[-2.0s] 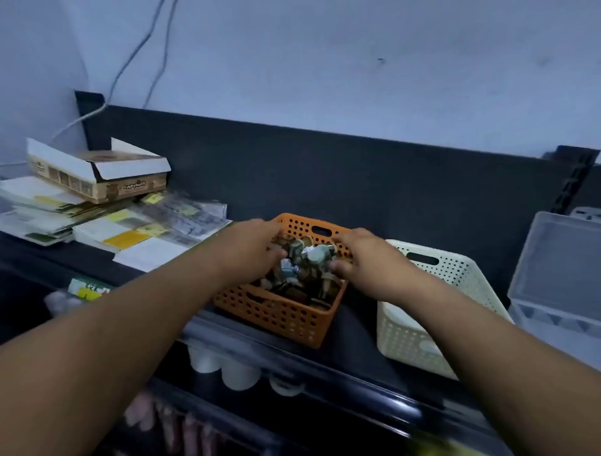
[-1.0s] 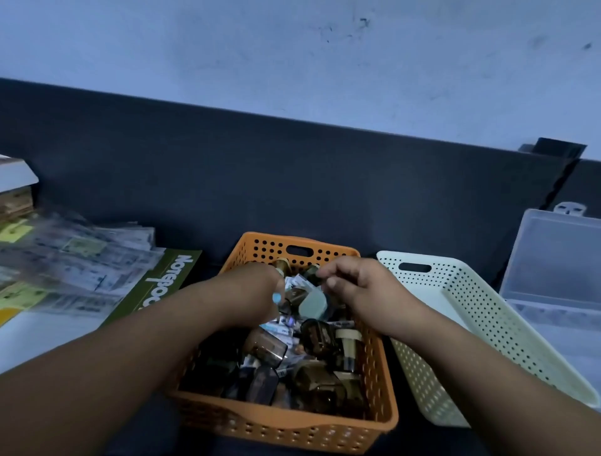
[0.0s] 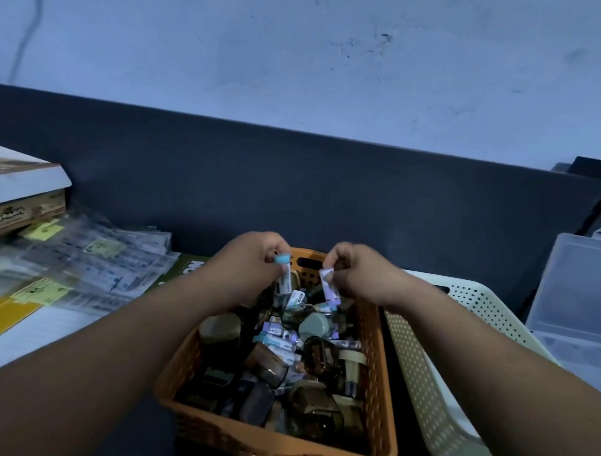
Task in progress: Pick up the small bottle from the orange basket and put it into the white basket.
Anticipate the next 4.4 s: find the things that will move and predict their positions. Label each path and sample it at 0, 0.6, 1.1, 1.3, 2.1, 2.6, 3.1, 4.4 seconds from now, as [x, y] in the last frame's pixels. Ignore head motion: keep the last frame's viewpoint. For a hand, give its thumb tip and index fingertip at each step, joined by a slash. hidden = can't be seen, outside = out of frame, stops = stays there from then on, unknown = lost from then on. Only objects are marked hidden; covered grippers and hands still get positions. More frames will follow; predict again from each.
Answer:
small white tube with teal cap: [284, 273] [463, 319] [448, 364] hidden hidden hidden hidden hidden
small white tube with purple cap: [330, 287] [473, 332] [460, 385] stops
small white tube with teal cap: hidden hidden hidden hidden [291, 310] [397, 274] hidden hidden
small white tube with teal cap: hidden hidden hidden hidden hidden [311, 307] [302, 306] [296, 293]
left hand: [288, 266]/[291, 263] [461, 301]/[464, 294] [325, 265]/[328, 252] [276, 277]/[277, 251] [265, 287]/[264, 255] [271, 291]/[270, 251] stops
right hand: [326, 276]/[326, 273] [479, 315]/[469, 313] [362, 287]/[357, 281] [311, 290]/[307, 285] [296, 302]/[293, 296] [405, 266]/[402, 264] [329, 305]/[321, 303] [295, 298]/[288, 290]

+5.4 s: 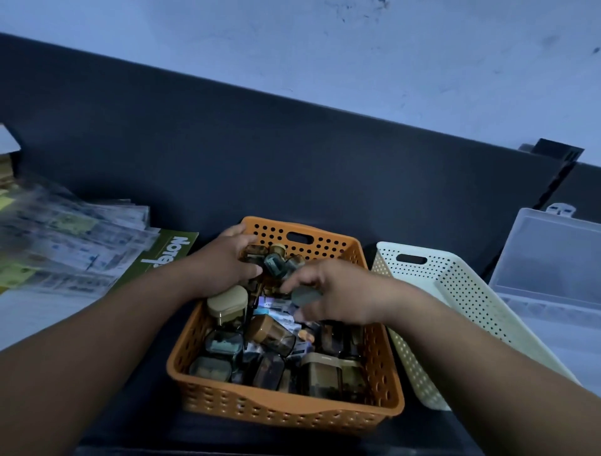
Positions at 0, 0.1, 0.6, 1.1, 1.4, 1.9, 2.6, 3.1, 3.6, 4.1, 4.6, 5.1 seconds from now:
small jar with mint lid: [306, 296] [304, 289] [331, 266] stops
bunch of teal and purple tubes: hidden hidden hidden [273, 313] [277, 315] [283, 311] [405, 240] hidden hidden hidden hidden hidden
bunch of purple-capped tubes: hidden hidden hidden hidden hidden hidden hidden hidden [269, 302] [312, 293] [308, 295] [313, 277]
right hand: [293, 316]/[277, 293] [292, 304]/[279, 293] [284, 323]/[271, 300] [282, 330]/[270, 309] [281, 316]/[281, 312] [284, 316]/[272, 304] [404, 243]/[402, 240] [328, 261]/[325, 251] [281, 314]/[274, 305] [312, 294]/[308, 290] [313, 303]/[309, 290] [313, 289]/[318, 288]

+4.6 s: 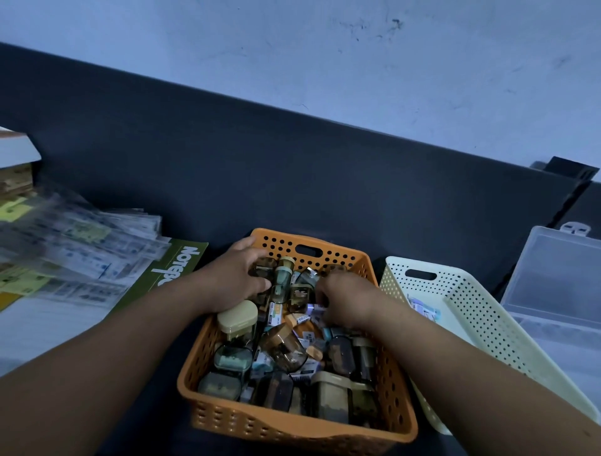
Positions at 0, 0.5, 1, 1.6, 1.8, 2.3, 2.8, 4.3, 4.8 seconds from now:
bunch of purple-capped tubes: [316, 309] [323, 291] [419, 270] hidden hidden hidden hidden hidden hidden
bunch of orange and teal tubes: hidden hidden [305, 316] [305, 316] [305, 316] [305, 321] [306, 323] hidden [375, 259]
right hand: [321, 317]/[317, 304] [322, 303]/[327, 303] [412, 276]/[413, 279] [316, 314]/[303, 308] [316, 318]/[304, 305] [312, 333]/[301, 311] [313, 327]/[296, 314] [293, 327]/[282, 315] [367, 255]/[369, 256]

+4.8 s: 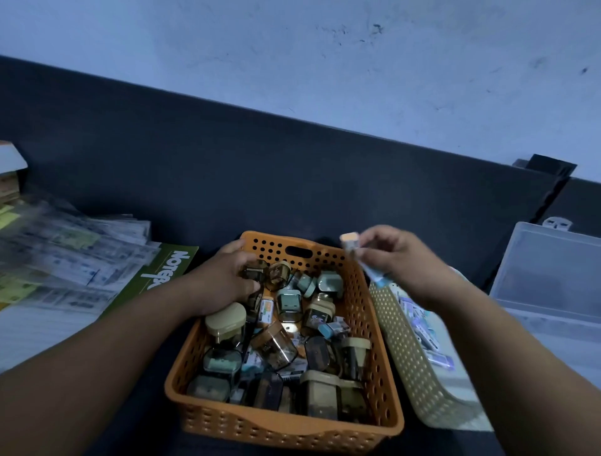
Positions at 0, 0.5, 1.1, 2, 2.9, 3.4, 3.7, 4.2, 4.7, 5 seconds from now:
bunch of small white tubes: hidden hidden [313, 315] hidden [391, 269] hidden hidden hidden hidden hidden
small amber jar with brown lid: [274, 346] [274, 346] [274, 346] [274, 346] [274, 346] [283, 340] [291, 323] hidden hidden hidden
right hand: [354, 254]/[356, 255] [355, 290]/[349, 282] [309, 316]/[309, 310] [266, 311]/[270, 301] [399, 257]/[402, 261] [287, 331]/[282, 327] [292, 314]/[279, 304] [268, 348]/[255, 323] [270, 347]/[249, 331] [266, 346]/[246, 335]

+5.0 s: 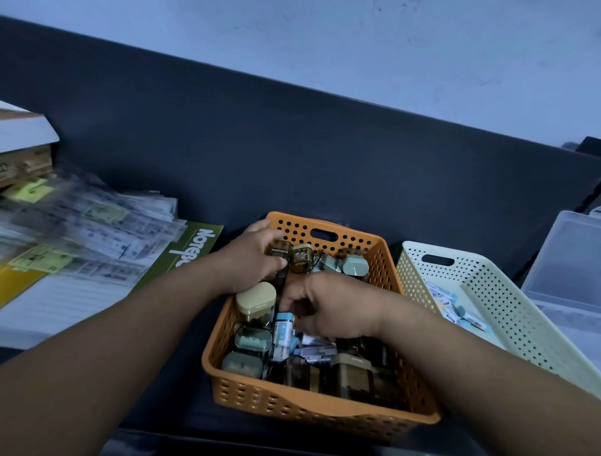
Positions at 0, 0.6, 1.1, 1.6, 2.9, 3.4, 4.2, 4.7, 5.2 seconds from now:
bunch of teal-capped tubes: [284, 335] [282, 338] [394, 242] hidden hidden hidden hidden hidden hidden
bunch of purple and orange tubes: hidden hidden hidden hidden [328, 288] [447, 283] hidden hidden hidden
bunch of small white tubes: hidden hidden hidden hidden hidden hidden hidden [291, 328] [307, 315]
left hand: [286, 259]/[286, 228] [278, 269]/[276, 248] [286, 261]/[284, 240] [286, 262]/[286, 243] [287, 254]/[288, 240] stops
right hand: [293, 325]/[273, 313] [287, 337]/[272, 321] [395, 240]/[403, 236] [392, 272]/[393, 263] [329, 299]/[323, 285] [440, 270]/[450, 257] [304, 353]/[282, 313] [301, 346]/[287, 314] [301, 335]/[291, 325]

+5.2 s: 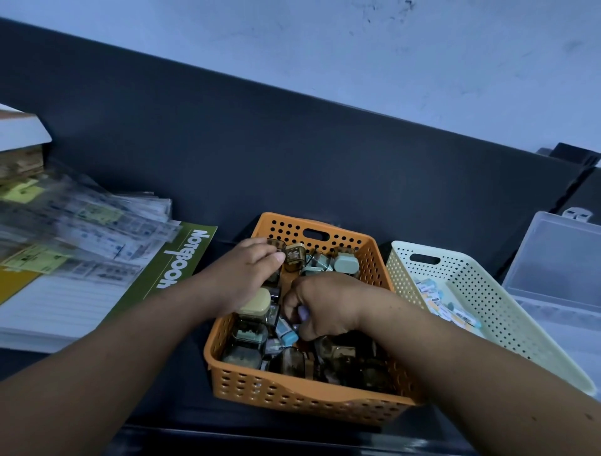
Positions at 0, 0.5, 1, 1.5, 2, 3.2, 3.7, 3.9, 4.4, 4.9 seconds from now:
bunch of small white tubes: [301, 312] [306, 311] [416, 248] hidden hidden hidden hidden hidden hidden hidden
bunch of purple and teal tubes: hidden hidden [286, 331] [286, 331] [284, 333] [313, 288] [435, 296] hidden hidden hidden
right hand: [297, 331]/[286, 321] [305, 310]/[290, 308] [422, 245]/[421, 245] [366, 269]/[360, 255] [298, 351]/[268, 324] [310, 293]/[312, 289] [427, 275]/[422, 259] [352, 310]/[337, 275] [322, 283]/[314, 261] [311, 343]/[290, 283]

